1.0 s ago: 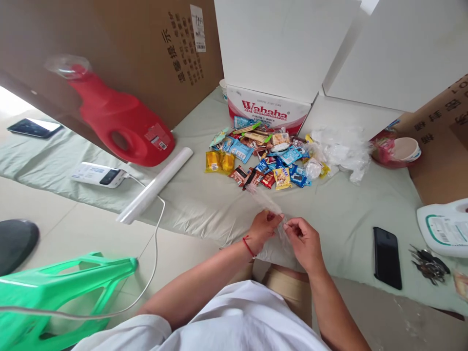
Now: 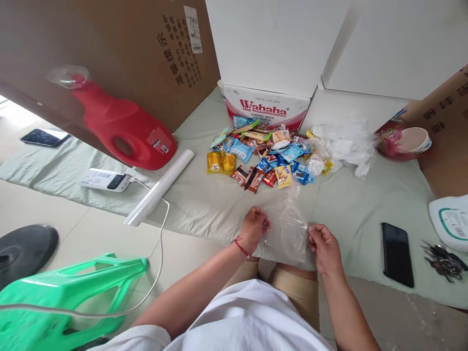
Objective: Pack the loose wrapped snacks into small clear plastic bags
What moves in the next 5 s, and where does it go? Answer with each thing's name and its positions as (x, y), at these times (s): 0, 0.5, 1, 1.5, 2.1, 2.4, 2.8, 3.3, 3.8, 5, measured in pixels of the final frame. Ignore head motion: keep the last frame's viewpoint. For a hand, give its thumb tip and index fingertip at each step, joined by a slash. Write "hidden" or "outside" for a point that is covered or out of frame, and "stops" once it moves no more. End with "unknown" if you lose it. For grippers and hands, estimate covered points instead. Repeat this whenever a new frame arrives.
clear plastic wrap sheet: (287, 226) (274, 221) (284, 227) (298, 235) (286, 226) (290, 220) (281, 229) stops
green-edged snack bar: (256, 136) (256, 136) (256, 136) (256, 136) (256, 136) (256, 136) (256, 136) (261, 142) (275, 221) (276, 225)
left hand: (269, 212)/(264, 215) (262, 224)/(261, 217) (269, 219)/(272, 204) (254, 239)/(255, 222) (253, 241)/(259, 237) (255, 204)/(258, 196) (261, 217)/(257, 194) (260, 214)/(257, 194) (253, 208)/(257, 194) (254, 208)/(256, 192)
right hand: (310, 226)/(312, 229) (277, 223)/(280, 220) (298, 224)/(296, 225) (334, 210)/(334, 210) (243, 230)/(239, 213) (251, 240)/(244, 226) (268, 149)/(268, 146) (265, 154)/(267, 137) (275, 232)/(274, 212) (243, 126)/(245, 127)

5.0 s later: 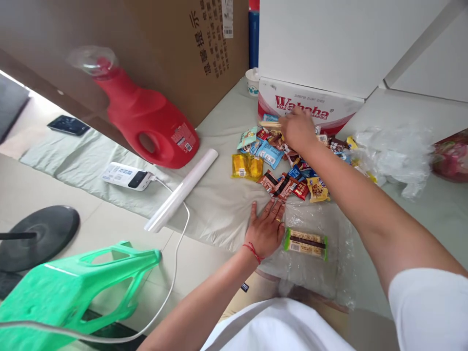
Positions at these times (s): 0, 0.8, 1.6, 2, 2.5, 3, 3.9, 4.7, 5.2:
clear plastic wrap sheet: (311, 252) (311, 252) (311, 252) (311, 252) (310, 252) (309, 256) (311, 256) (303, 253) (295, 250)
green-edged snack bar: (305, 244) (305, 244) (303, 245) (304, 244) (307, 251) (307, 251) (306, 243) (297, 241) (295, 242)
green-edged snack bar: (272, 125) (305, 245) (304, 244) (304, 243) (307, 247) (307, 247) (306, 240) (297, 237) (295, 239)
left hand: (284, 224)/(286, 205) (284, 225)/(287, 206) (285, 225)/(287, 206) (285, 225)/(287, 207) (282, 223)/(286, 208) (276, 237)/(274, 210) (289, 258)/(304, 258) (278, 265)/(296, 255) (276, 256)/(274, 255)
right hand: (280, 128)/(280, 130) (308, 262)/(305, 233) (305, 260)/(303, 236) (306, 254)/(302, 233) (308, 217)/(304, 202) (309, 224)/(306, 222) (307, 282)/(297, 265) (310, 237)/(303, 234) (309, 236)/(303, 233)

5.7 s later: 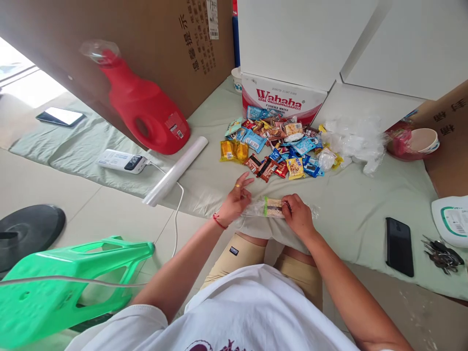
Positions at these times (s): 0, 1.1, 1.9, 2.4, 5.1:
clear plastic wrap sheet: (276, 210) (283, 209) (275, 208) (286, 211) (411, 158)
green-edged snack bar: (275, 210) (283, 210) (276, 209) (286, 212) (412, 160)
green-edged snack bar: (275, 208) (283, 208) (275, 207) (286, 210) (411, 157)
left hand: (251, 201)/(253, 178) (259, 195)/(258, 196) (262, 196)/(257, 200) (277, 208)/(279, 207) (238, 196)/(238, 194)
right hand: (285, 203)/(282, 204) (288, 201)/(288, 205) (280, 210)/(275, 201) (295, 205)/(292, 197) (373, 141)/(368, 141)

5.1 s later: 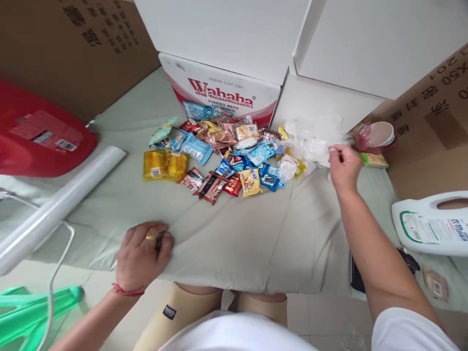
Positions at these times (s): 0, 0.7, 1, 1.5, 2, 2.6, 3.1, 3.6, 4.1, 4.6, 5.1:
clear plastic wrap sheet: (313, 149) (241, 221) (206, 274) (217, 274) (205, 283) (197, 277) (183, 284) (239, 264) (234, 259) (221, 265) (221, 265)
left hand: (167, 234)/(168, 230) (192, 248)/(198, 232) (222, 232)/(225, 240) (189, 229)/(192, 229) (194, 259)/(199, 236) (177, 272)/(180, 234) (129, 289)/(120, 268) (226, 240)/(234, 221) (210, 247)/(209, 218) stops
right hand: (336, 148)/(331, 147) (279, 208)/(290, 205) (252, 253)/(263, 247) (275, 275)/(278, 266) (238, 251)/(243, 229) (224, 237)/(218, 219) (253, 230)/(263, 227) (277, 205)/(278, 193) (290, 252)/(293, 232) (228, 149)/(218, 132) (238, 211)/(246, 206)

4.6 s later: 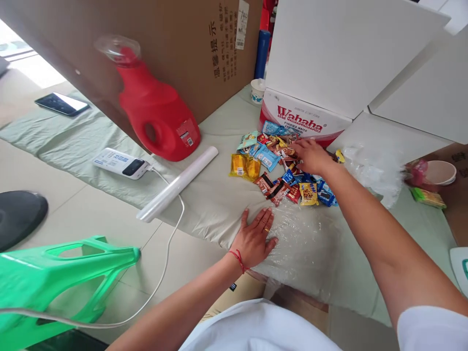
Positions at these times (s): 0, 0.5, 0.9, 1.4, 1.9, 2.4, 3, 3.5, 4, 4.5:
brown snack packet: hidden (312, 217) (298, 241) (344, 220) stops
yellow snack packet with black stripe: (309, 194) (309, 194) (309, 194) (309, 194) (310, 190) (298, 237) (290, 238) stops
right hand: (296, 162)/(290, 147) (317, 213)/(315, 211) (296, 255)/(298, 231) (332, 223)/(344, 215) (307, 191)/(312, 188) (301, 246)/(300, 229) (294, 248)/(293, 234) (305, 203)/(298, 201) (293, 159)/(293, 159) (311, 150)/(312, 145)

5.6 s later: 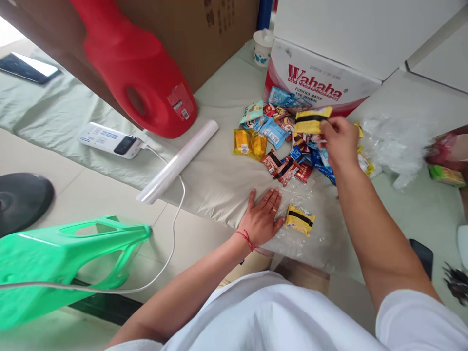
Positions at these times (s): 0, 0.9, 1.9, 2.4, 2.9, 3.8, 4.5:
clear plastic wrap sheet: (306, 230) (306, 230) (306, 230) (306, 230) (296, 212) (296, 210) (308, 223)
yellow snack packet with black stripe: (300, 220) (300, 220) (302, 230) (304, 228) (304, 228) (301, 225) (306, 230)
yellow snack packet with black stripe: (312, 121) (300, 217) (304, 224) (306, 224) (306, 224) (304, 222) (309, 227)
left hand: (285, 220)/(283, 197) (283, 219)/(284, 198) (283, 216)/(283, 199) (281, 210)/(281, 198) (286, 185)/(284, 191) (288, 204)/(277, 208) (307, 225)/(307, 223)
right hand: (321, 123)/(317, 128) (296, 228)/(299, 208) (301, 239)/(313, 213) (301, 267)/(295, 261) (325, 222)/(320, 225) (316, 218)/(314, 225) (316, 222)/(316, 230)

